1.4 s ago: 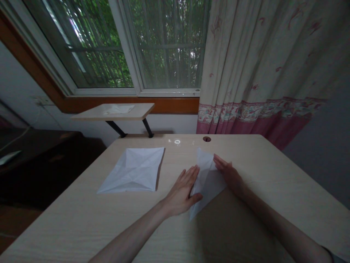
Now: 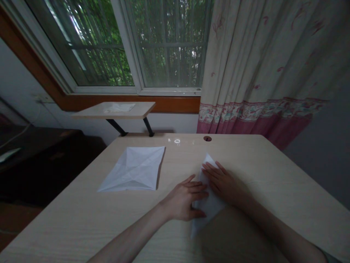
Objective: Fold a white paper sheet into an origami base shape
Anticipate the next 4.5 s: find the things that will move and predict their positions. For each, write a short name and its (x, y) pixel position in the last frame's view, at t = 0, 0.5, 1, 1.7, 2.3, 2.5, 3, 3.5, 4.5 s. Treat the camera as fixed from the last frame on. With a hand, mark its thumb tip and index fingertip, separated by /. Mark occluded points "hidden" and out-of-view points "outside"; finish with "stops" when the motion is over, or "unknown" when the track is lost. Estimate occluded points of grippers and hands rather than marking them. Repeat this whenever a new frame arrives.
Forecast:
white paper sheet: (211, 195) (210, 201) (208, 209) (207, 217) (207, 221) (207, 220) (205, 207) (204, 198) (206, 197)
left hand: (205, 221)/(211, 196) (205, 209)/(207, 203) (203, 198)/(202, 196) (201, 202)/(209, 195) (200, 206)/(209, 198) (200, 206)/(209, 197) (202, 208)/(206, 184) (201, 195)/(201, 178) (199, 200)/(203, 185)
right hand: (212, 182)/(201, 172) (210, 183)/(200, 175) (211, 184)/(203, 183) (216, 170)/(210, 163) (216, 175)/(214, 173) (219, 170)/(215, 168) (215, 177)/(206, 174) (212, 179)/(203, 173) (211, 176)/(205, 166)

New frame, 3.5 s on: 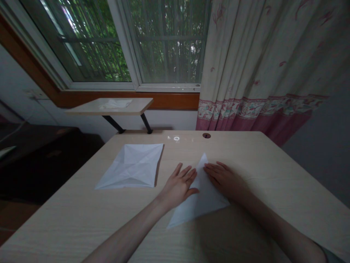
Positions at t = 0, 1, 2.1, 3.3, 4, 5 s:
white paper sheet: (202, 194) (204, 193) (201, 181) (206, 173) (206, 170) (211, 165)
left hand: (199, 192)/(199, 175) (198, 196)/(202, 182) (197, 191)/(199, 174) (195, 188)/(198, 174) (198, 193)/(198, 178) (190, 178)/(193, 177)
right hand: (210, 176)/(201, 170) (209, 172)/(204, 163) (208, 177)/(201, 169) (215, 168)/(208, 160) (218, 164)/(213, 157) (231, 157)/(222, 151)

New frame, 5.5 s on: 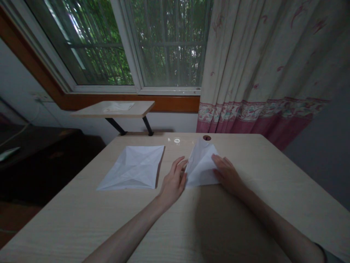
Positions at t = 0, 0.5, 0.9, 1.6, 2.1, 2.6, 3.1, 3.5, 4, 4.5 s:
white paper sheet: (201, 165) (199, 164) (198, 163) (199, 158) (201, 160) (200, 160) (197, 162) (196, 163) (195, 163) (192, 165)
left hand: (184, 174)/(188, 162) (187, 179)/(194, 171) (195, 185)/(196, 179) (185, 174)/(188, 174) (189, 176)/(191, 176) (192, 182)/(197, 175) (192, 183)/(198, 173) (193, 183)/(194, 172) (195, 186)/(196, 176) (195, 186)/(197, 179)
right hand: (215, 169)/(211, 157) (212, 174)/(204, 165) (209, 185)/(203, 171) (215, 174)/(210, 172) (219, 164)/(220, 168) (217, 166)/(222, 160) (213, 172)/(211, 163) (212, 176)/(205, 163) (210, 176)/(202, 167) (210, 176)/(202, 171)

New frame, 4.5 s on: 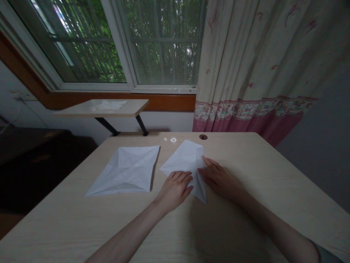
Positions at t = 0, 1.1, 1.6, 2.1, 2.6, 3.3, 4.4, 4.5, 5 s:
left hand: (192, 187)/(194, 180) (192, 187)/(198, 178) (192, 185)/(197, 176) (192, 185)/(197, 173) (191, 188)/(197, 177) stops
right hand: (207, 176)/(198, 172) (208, 177)/(199, 174) (208, 177)/(199, 173) (207, 177)/(199, 173) (209, 173)/(206, 173) (208, 174)/(208, 176) (208, 180)/(209, 183) (208, 181)/(210, 185) (205, 191)/(210, 194)

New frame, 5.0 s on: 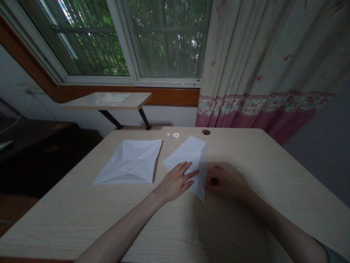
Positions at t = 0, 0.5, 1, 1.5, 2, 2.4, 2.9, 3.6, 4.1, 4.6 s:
left hand: (193, 182)/(198, 172) (193, 182)/(199, 172) (194, 182)/(199, 172) (189, 177)/(197, 170) (180, 174)/(193, 169) (191, 178)/(198, 173) (197, 200)/(201, 178) (196, 186)/(198, 179) (189, 172)/(188, 173) (186, 169)/(187, 165)
right hand: (206, 185)/(211, 188) (208, 195)/(212, 196) (208, 200)/(212, 200) (209, 172)/(211, 180) (214, 169)/(207, 162) (213, 169)/(204, 159) (217, 164)/(210, 158) (208, 174)/(204, 168) (208, 173)/(204, 172) (208, 173)/(206, 175)

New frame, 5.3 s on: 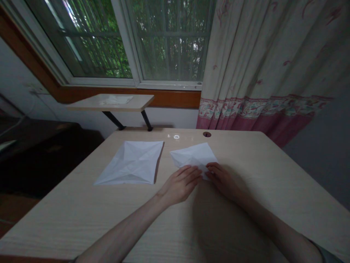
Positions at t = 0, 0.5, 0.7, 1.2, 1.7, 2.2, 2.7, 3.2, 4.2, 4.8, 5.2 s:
white paper sheet: (196, 159) (195, 160) (195, 160) (196, 160) (200, 161) (203, 163) (202, 163) (205, 164) stops
left hand: (195, 184)/(202, 179) (196, 184)/(202, 177) (197, 187)/(202, 181) (196, 184)/(199, 181) (193, 181)/(196, 175) (195, 185)/(198, 175) (193, 182)/(196, 176) (190, 178)/(194, 173) (189, 171)/(186, 170) stops
right hand: (209, 172)/(203, 171) (209, 173)/(203, 167) (210, 173)/(202, 168) (211, 174)/(202, 168) (209, 175)/(202, 171) (212, 176)/(203, 174) (210, 179)/(199, 174) (209, 181)/(198, 174) (206, 182)/(196, 176) stops

